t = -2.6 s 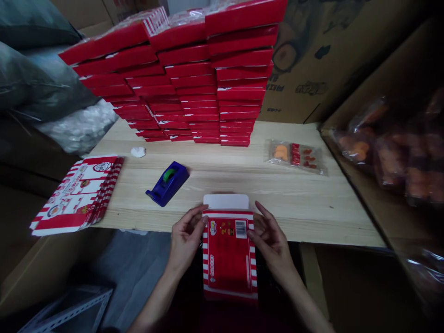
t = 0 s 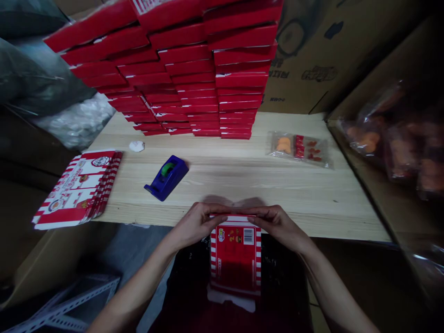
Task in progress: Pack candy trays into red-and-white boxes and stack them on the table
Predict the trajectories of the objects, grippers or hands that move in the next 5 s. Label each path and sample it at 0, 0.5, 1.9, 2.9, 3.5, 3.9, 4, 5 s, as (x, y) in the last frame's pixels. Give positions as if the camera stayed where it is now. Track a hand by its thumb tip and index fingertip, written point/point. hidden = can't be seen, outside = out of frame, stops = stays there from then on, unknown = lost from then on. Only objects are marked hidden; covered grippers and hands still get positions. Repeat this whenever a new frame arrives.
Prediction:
red-and-white candy box: (235, 258) (236, 259) (231, 262) (231, 262) (235, 256) (234, 255) (236, 255) (216, 213)
left hand: (228, 218)/(237, 211) (228, 218)/(236, 215) (234, 220)/(232, 225) (214, 227)/(224, 220) (169, 194)/(166, 183) (155, 184)/(155, 188) (150, 183)/(153, 186) (217, 206)/(179, 173)
right hand: (248, 219)/(239, 210) (248, 216)/(239, 213) (245, 231)/(243, 212) (252, 227)/(249, 223) (250, 224)/(244, 216) (252, 225)/(246, 217) (255, 226)/(248, 217) (239, 226)/(223, 225)

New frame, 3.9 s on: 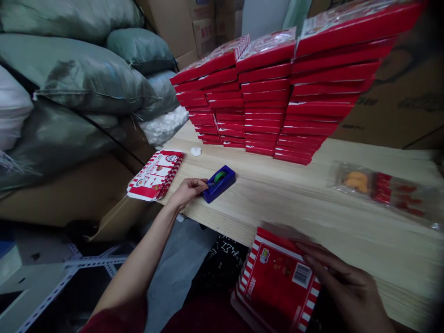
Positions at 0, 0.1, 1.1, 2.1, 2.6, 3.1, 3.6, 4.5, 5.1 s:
red-and-white candy box: (277, 282) (278, 283) (281, 229) (288, 249) (285, 224) (300, 222) (283, 235) (291, 231) (296, 231)
clear-wrapped candy tray: (383, 190) (383, 190) (383, 190) (383, 190) (383, 190) (407, 178) (286, 222) (222, 239) (223, 232)
left hand: (211, 185)/(209, 189) (208, 184)/(208, 187) (287, 223)/(243, 182) (267, 248)/(267, 230) (268, 211)/(267, 202) (272, 206)/(270, 188) (269, 230)/(266, 218) (215, 239)/(213, 233) (213, 228)/(216, 224)
right hand: (307, 259)/(298, 247) (309, 261)/(300, 249) (302, 252)/(300, 243) (347, 236)/(347, 230) (343, 219)/(337, 212) (424, 185)/(423, 182) (324, 257)/(314, 225) (290, 256)/(277, 205) (292, 252)/(283, 207)

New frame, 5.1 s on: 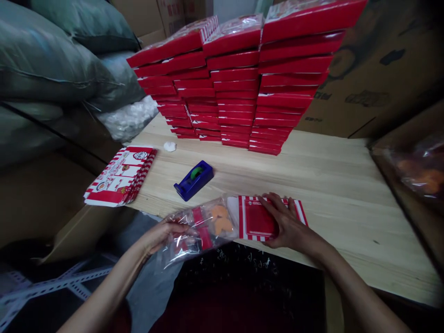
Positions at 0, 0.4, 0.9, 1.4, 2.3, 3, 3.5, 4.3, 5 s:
red-and-white candy box: (269, 218) (267, 222) (272, 227) (275, 232) (275, 230) (274, 229) (275, 231) (273, 233) (258, 239)
clear-wrapped candy tray: (201, 229) (201, 227) (205, 222) (201, 229) (213, 224) (206, 223) (216, 227) (224, 226) (228, 221)
left hand: (191, 227)/(194, 222) (192, 218)/(198, 211) (196, 214)/(193, 207) (193, 223)/(190, 216) (206, 217)/(203, 205) (197, 218)/(193, 207) (208, 224)/(213, 211) (227, 211)/(228, 204) (235, 227)/(242, 226)
right hand: (266, 237)/(258, 197) (271, 243)/(256, 202) (274, 250)/(257, 208) (274, 252)/(262, 209) (273, 250)/(260, 210) (263, 248)/(262, 207) (270, 253)/(260, 210) (269, 252)/(258, 211) (246, 254)/(251, 213)

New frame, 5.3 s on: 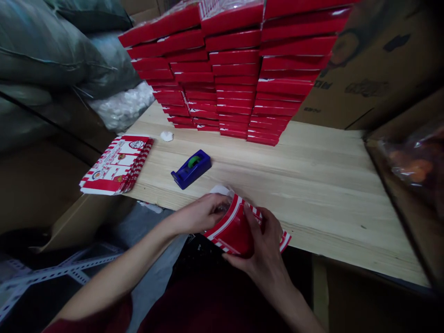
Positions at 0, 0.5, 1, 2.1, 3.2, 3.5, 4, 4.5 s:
red-and-white candy box: (243, 228) (254, 238) (246, 248) (241, 264) (245, 263) (242, 264) (236, 265) (238, 264)
left hand: (228, 216)/(236, 221) (220, 196)/(220, 188) (230, 218)/(235, 209) (228, 227)/(233, 231) (226, 225)/(228, 233) (225, 222)/(235, 224) (225, 217)/(222, 219) (226, 222)/(235, 217)
right hand: (230, 246)/(251, 203) (268, 231)/(274, 214) (273, 232)/(277, 217) (259, 236)/(253, 243) (278, 243)/(273, 228) (267, 232)/(267, 239) (257, 227)/(260, 235) (261, 228)/(260, 223)

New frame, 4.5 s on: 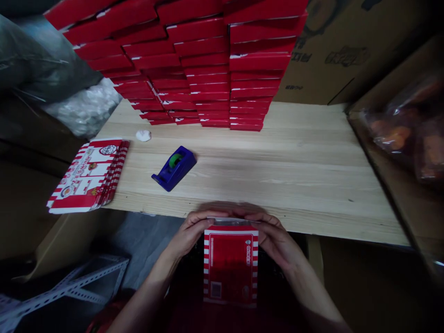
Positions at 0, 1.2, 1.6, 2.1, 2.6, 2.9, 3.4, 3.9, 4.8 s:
red-and-white candy box: (231, 264) (232, 266) (231, 274) (233, 271) (235, 264) (232, 260) (231, 259) (241, 239) (258, 188)
left hand: (215, 222)/(225, 215) (226, 221)/(235, 220) (213, 234)/(230, 223) (220, 239)/(233, 227) (221, 230)/(235, 224) (159, 176)/(155, 172) (158, 175)/(162, 177) (155, 189)/(156, 190) (253, 183)/(227, 155)
right hand: (252, 223)/(250, 217) (250, 223)/(242, 214) (257, 237)/(243, 224) (258, 244)/(246, 229) (251, 235)/(243, 222) (248, 234)/(241, 223) (248, 235)/(240, 226) (274, 222)/(268, 208) (277, 207)/(260, 181)

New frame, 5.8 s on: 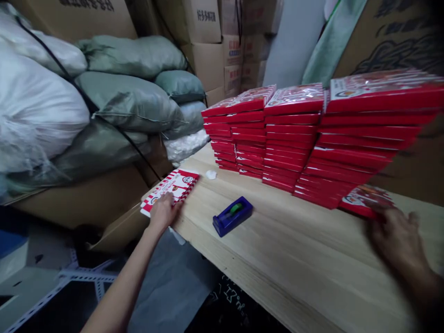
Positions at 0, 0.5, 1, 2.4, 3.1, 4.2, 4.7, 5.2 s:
red-and-white candy box: (393, 235) (376, 203) stops
red-and-white candy box: (171, 191) (182, 174) (314, 325) outside outside outside outside outside
left hand: (183, 201)/(177, 195) (170, 193)/(170, 186) (301, 294)/(306, 261) outside (286, 283)/(284, 273) (282, 291)/(275, 293) (291, 291)/(291, 276) (299, 295)/(304, 280)

